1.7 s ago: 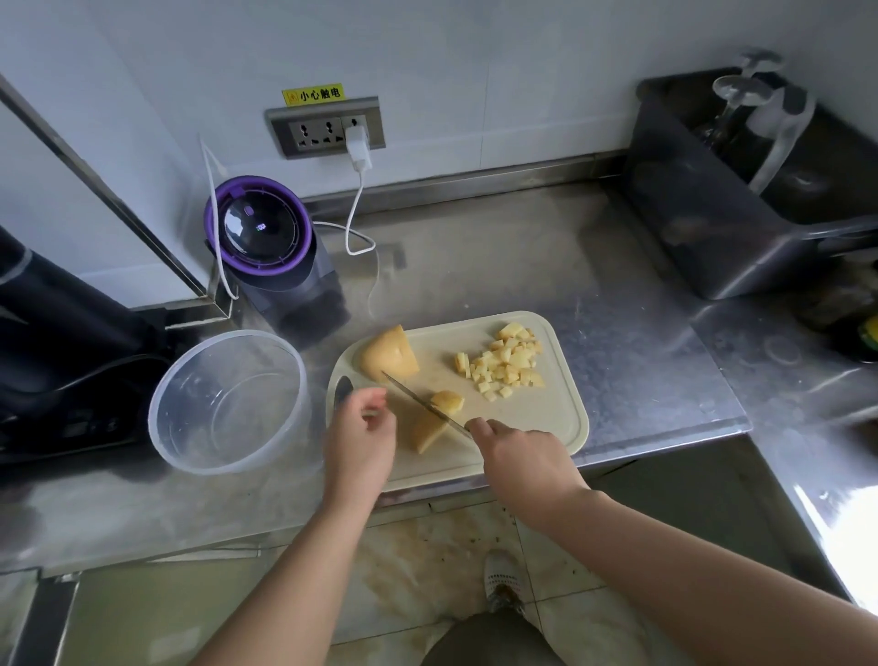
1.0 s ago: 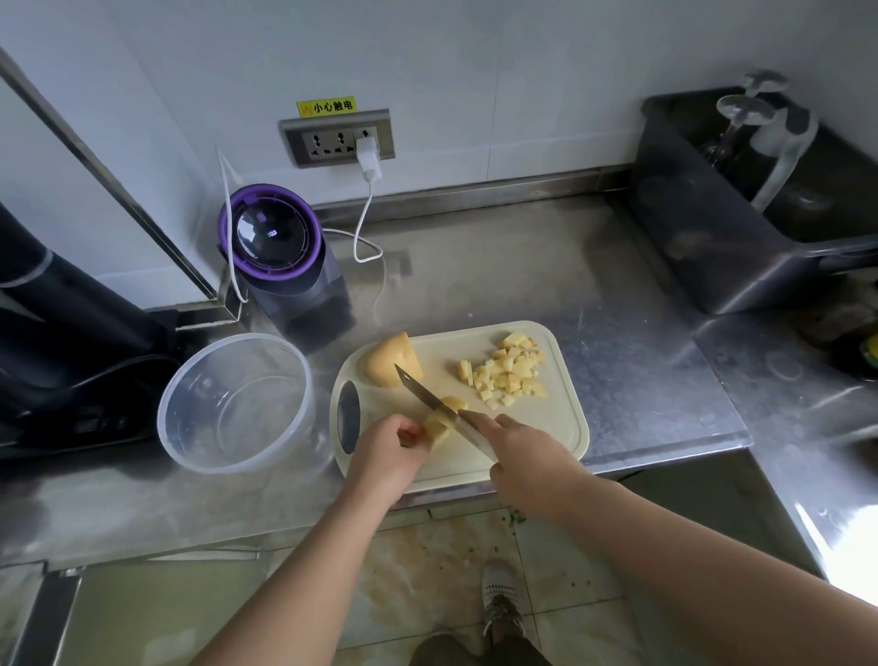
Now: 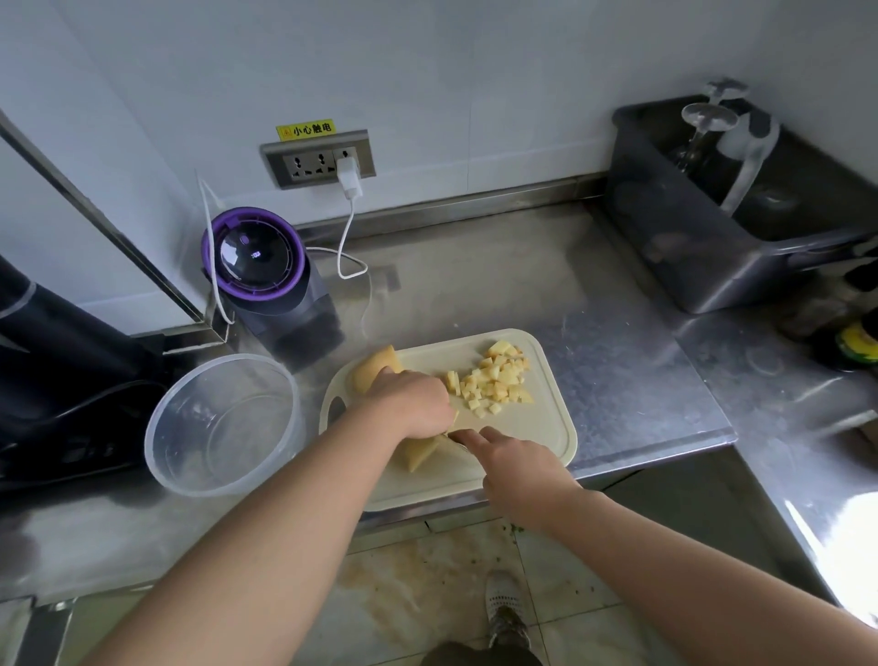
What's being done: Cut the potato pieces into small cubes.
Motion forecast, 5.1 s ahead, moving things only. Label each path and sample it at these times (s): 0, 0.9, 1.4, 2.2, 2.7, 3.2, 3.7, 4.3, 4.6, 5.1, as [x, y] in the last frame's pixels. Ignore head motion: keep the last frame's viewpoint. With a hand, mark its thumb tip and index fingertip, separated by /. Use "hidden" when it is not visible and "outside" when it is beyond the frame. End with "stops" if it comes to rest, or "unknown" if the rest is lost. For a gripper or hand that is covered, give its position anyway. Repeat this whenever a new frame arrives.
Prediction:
kitchen knife with black handle: [450, 434] [480, 429] [482, 436] [462, 448] [454, 447] [456, 443] [468, 436] [462, 445] [459, 448] [441, 443]
left hand: [443, 402]/[438, 420] [434, 438]/[424, 412] [422, 452]/[413, 425] [423, 425]/[412, 434] [423, 424]/[414, 435] [425, 429]/[412, 427] [425, 429]/[413, 430] [421, 431]/[411, 432] stops
right hand: [498, 469]/[451, 424] [511, 446]/[476, 408] [514, 453]/[481, 418] [505, 470]/[465, 432] [512, 472]/[467, 439] [492, 469]/[456, 423] [485, 445]/[451, 409] [495, 459]/[463, 425] [500, 468]/[464, 433] [493, 469]/[452, 438]

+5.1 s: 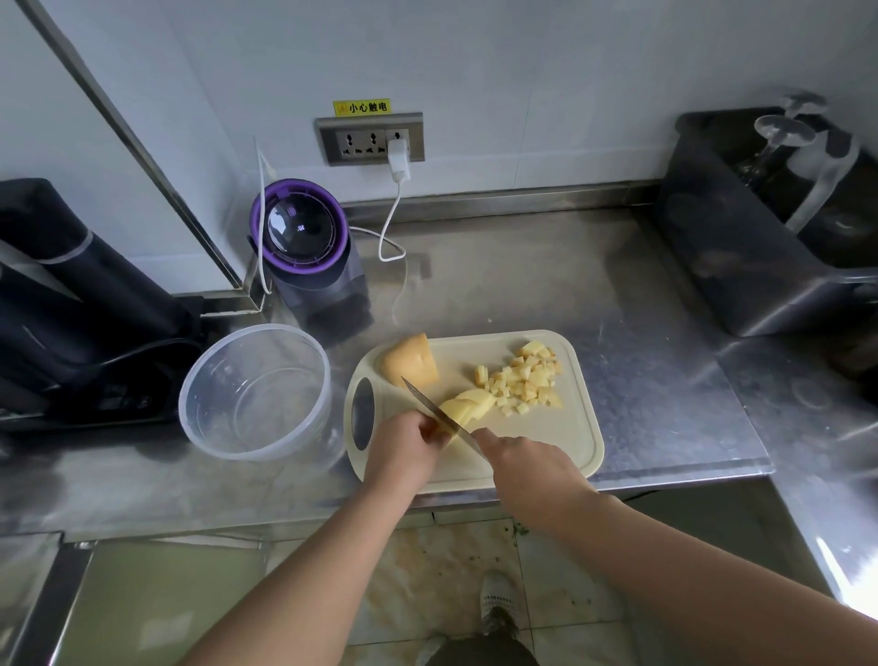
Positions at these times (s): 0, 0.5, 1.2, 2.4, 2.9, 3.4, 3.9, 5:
left hand: [449, 423]/[438, 428] [446, 425]/[435, 423] [440, 427]/[433, 423] [442, 430]/[438, 427] [444, 432]/[434, 428] [440, 430]/[435, 431] [360, 394]/[372, 395] [425, 419]/[446, 423]
right hand: [517, 469]/[478, 433] [504, 461]/[464, 412] [523, 466]/[478, 421] [517, 460]/[482, 426] [524, 471]/[485, 435] [508, 473]/[477, 445] [525, 452]/[471, 410] [520, 452]/[469, 426]

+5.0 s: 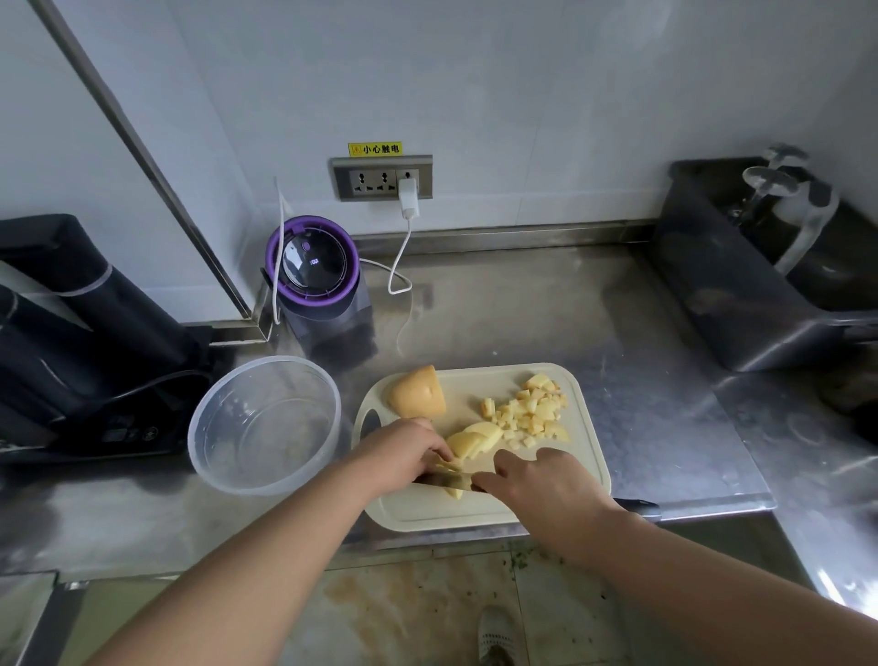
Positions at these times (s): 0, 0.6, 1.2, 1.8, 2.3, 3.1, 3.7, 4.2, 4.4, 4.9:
kitchen knife with black handle: [483, 483] [514, 484] [517, 451] [505, 467] [488, 483] [494, 490] [488, 492] [495, 486] [493, 495] [491, 498]
small potato wedge: [456, 488] [456, 488] [476, 446] [465, 456] [455, 475] [447, 478] stops
left hand: [434, 452]/[455, 457] [406, 439]/[434, 426] [448, 457]/[443, 433] [421, 437]/[415, 426] [457, 478]/[450, 475] [460, 469]/[451, 478] [465, 472]/[459, 480] stops
right hand: [532, 488]/[480, 461] [537, 478]/[501, 459] [543, 462]/[519, 455] [531, 479]/[531, 493] [518, 501]/[494, 479] [545, 524]/[508, 490] [543, 523]/[507, 496] [547, 515]/[518, 492] [552, 526]/[517, 496] [550, 534]/[516, 507]

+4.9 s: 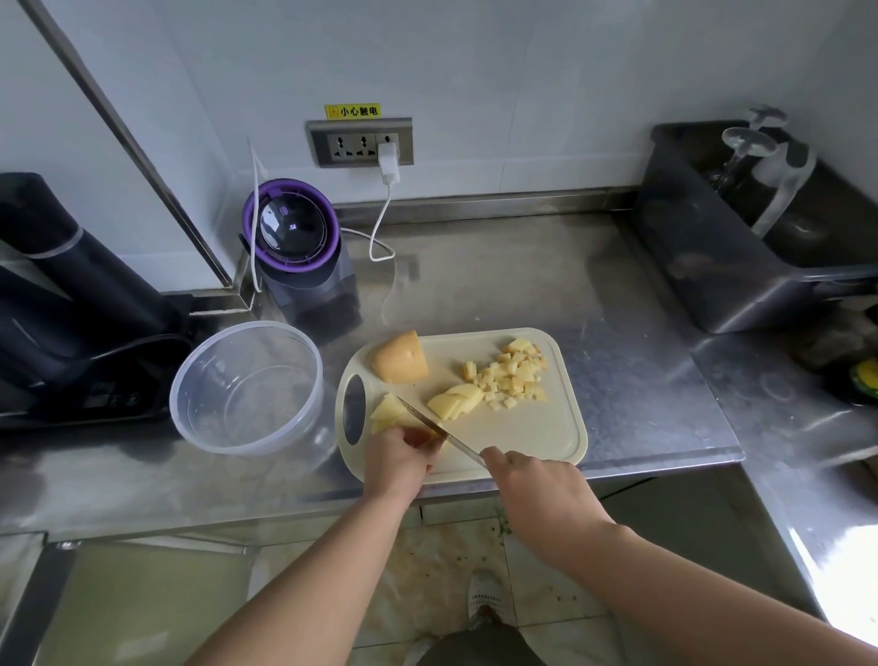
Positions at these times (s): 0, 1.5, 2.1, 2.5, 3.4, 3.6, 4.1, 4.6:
kitchen knife with black handle: [469, 452] [470, 420] [497, 406] [491, 440] [481, 458] stops
left hand: [443, 435]/[437, 437] [397, 414]/[406, 412] [369, 378]/[370, 376] [438, 433]/[438, 445] [440, 437]/[440, 445] [445, 434]/[442, 444] [443, 435]/[441, 445] [444, 438]/[444, 437]
right hand: [525, 483]/[493, 459] [535, 448]/[486, 432] [535, 424]/[500, 404] [522, 456]/[505, 440] [543, 486]/[505, 460] [548, 485]/[506, 455] [545, 476]/[504, 455] [549, 485]/[505, 457]

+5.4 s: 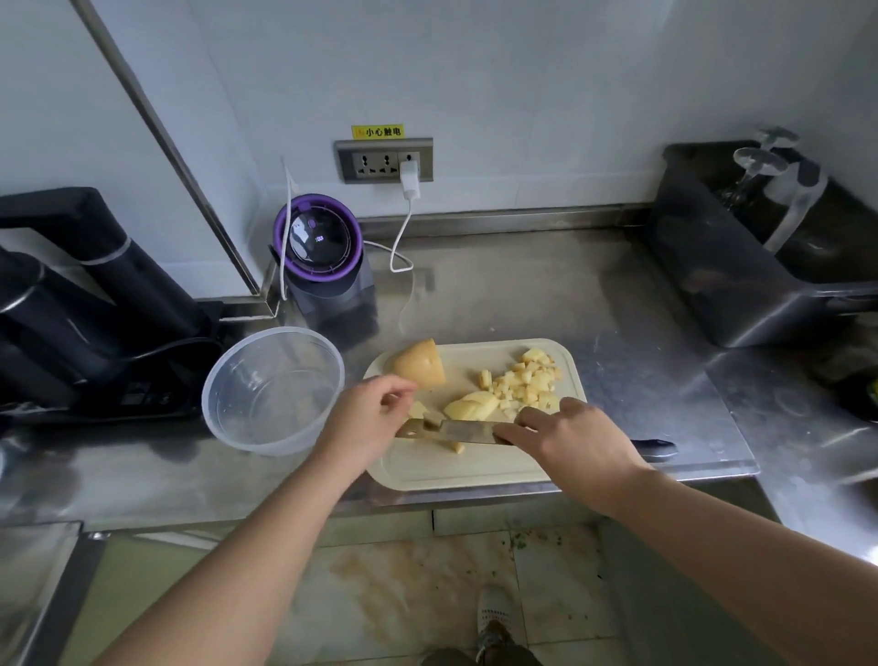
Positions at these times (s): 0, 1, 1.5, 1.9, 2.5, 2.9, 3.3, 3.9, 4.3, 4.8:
kitchen knife with black handle: [514, 435] [568, 422] [570, 466] [560, 478] [585, 454] [605, 435] [604, 448] [582, 465] [577, 466] [590, 442]
small potato wedge: [451, 445] [469, 440] [508, 445] [500, 445] [507, 439] [531, 423] [526, 427] [531, 432] [530, 430] [536, 417]
left hand: [408, 394]/[416, 384] [472, 438]/[475, 433] [501, 436]/[501, 441] [496, 445]/[503, 444] [509, 434]/[504, 443] [527, 427]/[532, 408] [522, 429]/[521, 428] [528, 427]/[521, 423] [532, 428]/[521, 424] [526, 412]/[524, 415]
right hand: [552, 431]/[492, 407] [600, 431]/[569, 409] [610, 489]/[601, 485] [614, 509]/[587, 487] [628, 478]/[605, 462] [644, 460]/[633, 458] [636, 466]/[633, 467] [625, 495]/[605, 478] [635, 509]/[599, 477] [643, 471]/[608, 444]

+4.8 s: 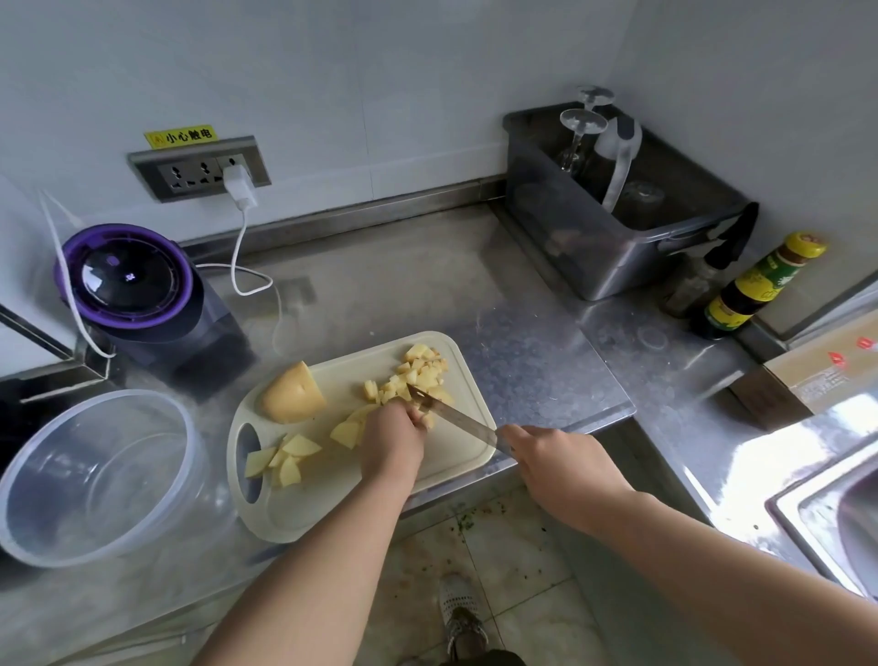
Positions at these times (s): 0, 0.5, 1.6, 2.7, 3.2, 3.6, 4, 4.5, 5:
kitchen knife with black handle: [480, 431] [474, 414] [476, 469] [462, 446] [441, 443] [453, 432] [432, 458] [423, 456] [422, 457]
stack of potato slices: [353, 427] [353, 427] [358, 428] [377, 478] [369, 477] [369, 477] [369, 474] [376, 439] [380, 439]
potato slice: hidden hidden [366, 422] [366, 422] [365, 417] [345, 424] [325, 430] stops
left hand: [417, 414]/[417, 417] [407, 411]/[413, 392] [342, 438]/[363, 408] [388, 473]/[371, 472] [373, 425]/[363, 389] [355, 423]/[335, 400] [371, 492]/[339, 469] [368, 454]/[358, 430] [368, 447]/[380, 453]
right hand: [532, 447]/[498, 428] [503, 424]/[504, 428] [499, 459]/[481, 461] [492, 441]/[489, 446] [481, 445]/[470, 451] [493, 432]/[492, 448] [469, 462]/[470, 474] [461, 473]/[449, 475] [459, 473]/[450, 475]

